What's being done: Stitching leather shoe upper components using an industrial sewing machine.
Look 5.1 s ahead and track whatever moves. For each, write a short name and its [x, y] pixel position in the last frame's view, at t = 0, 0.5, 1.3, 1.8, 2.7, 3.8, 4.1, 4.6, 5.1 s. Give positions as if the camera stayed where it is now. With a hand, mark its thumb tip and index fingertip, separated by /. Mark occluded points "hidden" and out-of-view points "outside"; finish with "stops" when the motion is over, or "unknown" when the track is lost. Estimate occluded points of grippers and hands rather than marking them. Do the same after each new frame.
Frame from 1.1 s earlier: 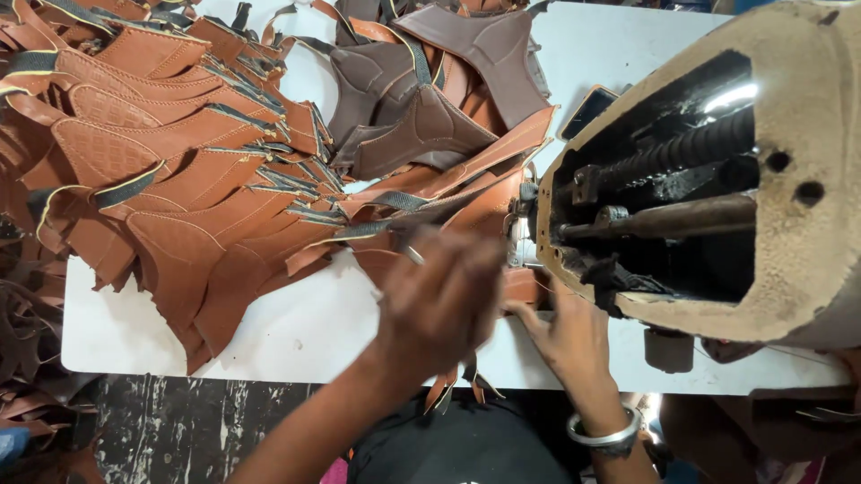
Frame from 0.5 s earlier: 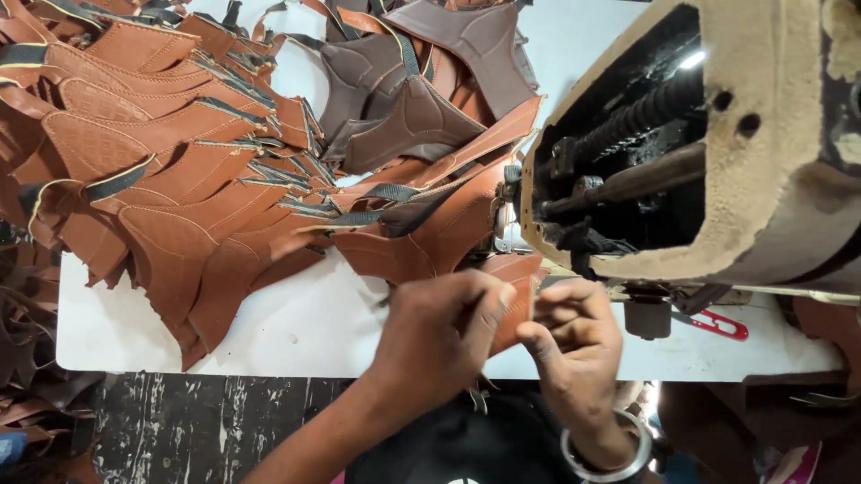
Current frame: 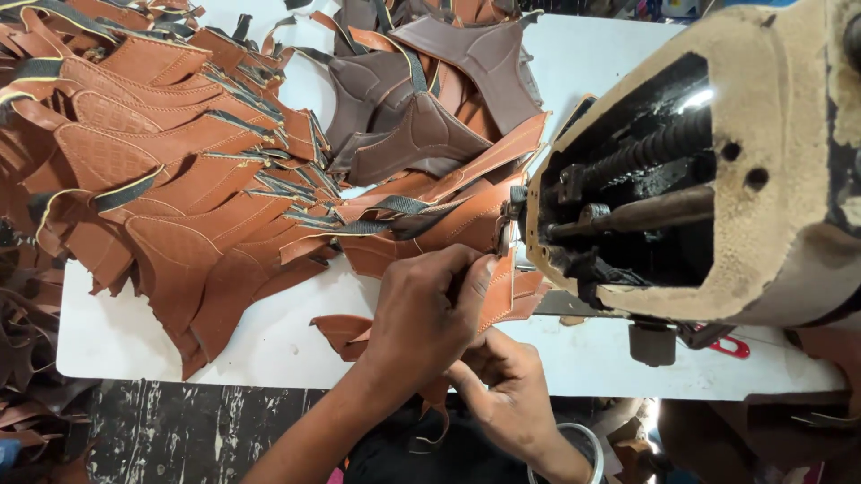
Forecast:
tan leather shoe upper: [460, 312] [441, 282] [451, 210] stops
tan leather shoe upper: [527, 293] [527, 293] [508, 304] [510, 321] [443, 308] [499, 167] stops
tan leather shoe upper: hidden hidden hidden [523, 291] [523, 291] [512, 307] [524, 330] [460, 326] [444, 309]
left hand: [489, 261]/[483, 267] [483, 233]/[484, 244] [511, 324]/[513, 308] [510, 339]/[508, 311] [485, 258]/[472, 268] [503, 329]/[525, 299] [511, 333]/[509, 318] [492, 267]/[478, 273] [484, 242]/[479, 247]
right hand: [445, 365]/[452, 364] [440, 338]/[444, 337] [539, 299]/[545, 280] [549, 329]/[562, 315] [444, 357]/[440, 359] [535, 304]/[553, 278] [542, 340]/[555, 320] [455, 367]/[462, 365] [446, 344]/[443, 349]

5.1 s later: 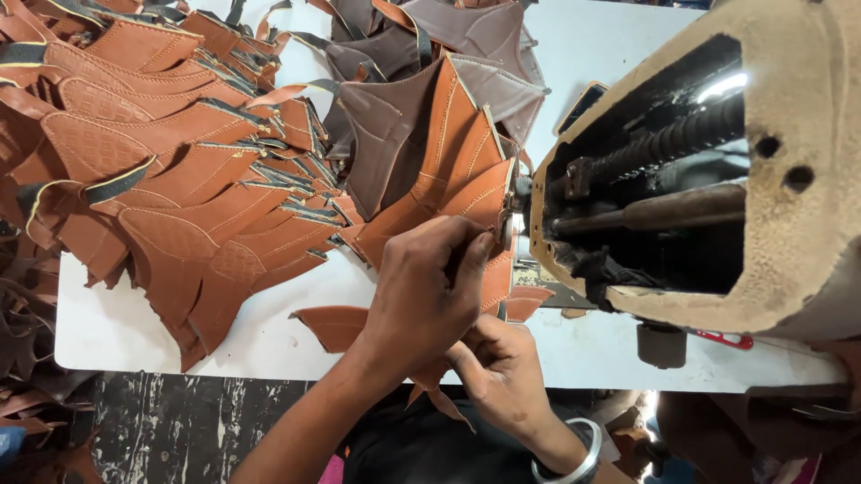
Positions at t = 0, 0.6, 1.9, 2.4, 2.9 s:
tan leather shoe upper: [444, 307] [439, 239] [431, 211] stops
tan leather shoe upper: [525, 301] [458, 318] [458, 325] [449, 298] [433, 259]
left hand: [485, 237]/[480, 242] [503, 196]/[498, 193] [494, 261]/[485, 268] [493, 239]/[489, 242] [501, 187]/[490, 194]
right hand: [445, 340]/[443, 345] [478, 301]/[472, 286] [460, 346]/[458, 346] [454, 324]/[457, 330] [461, 277]/[455, 279]

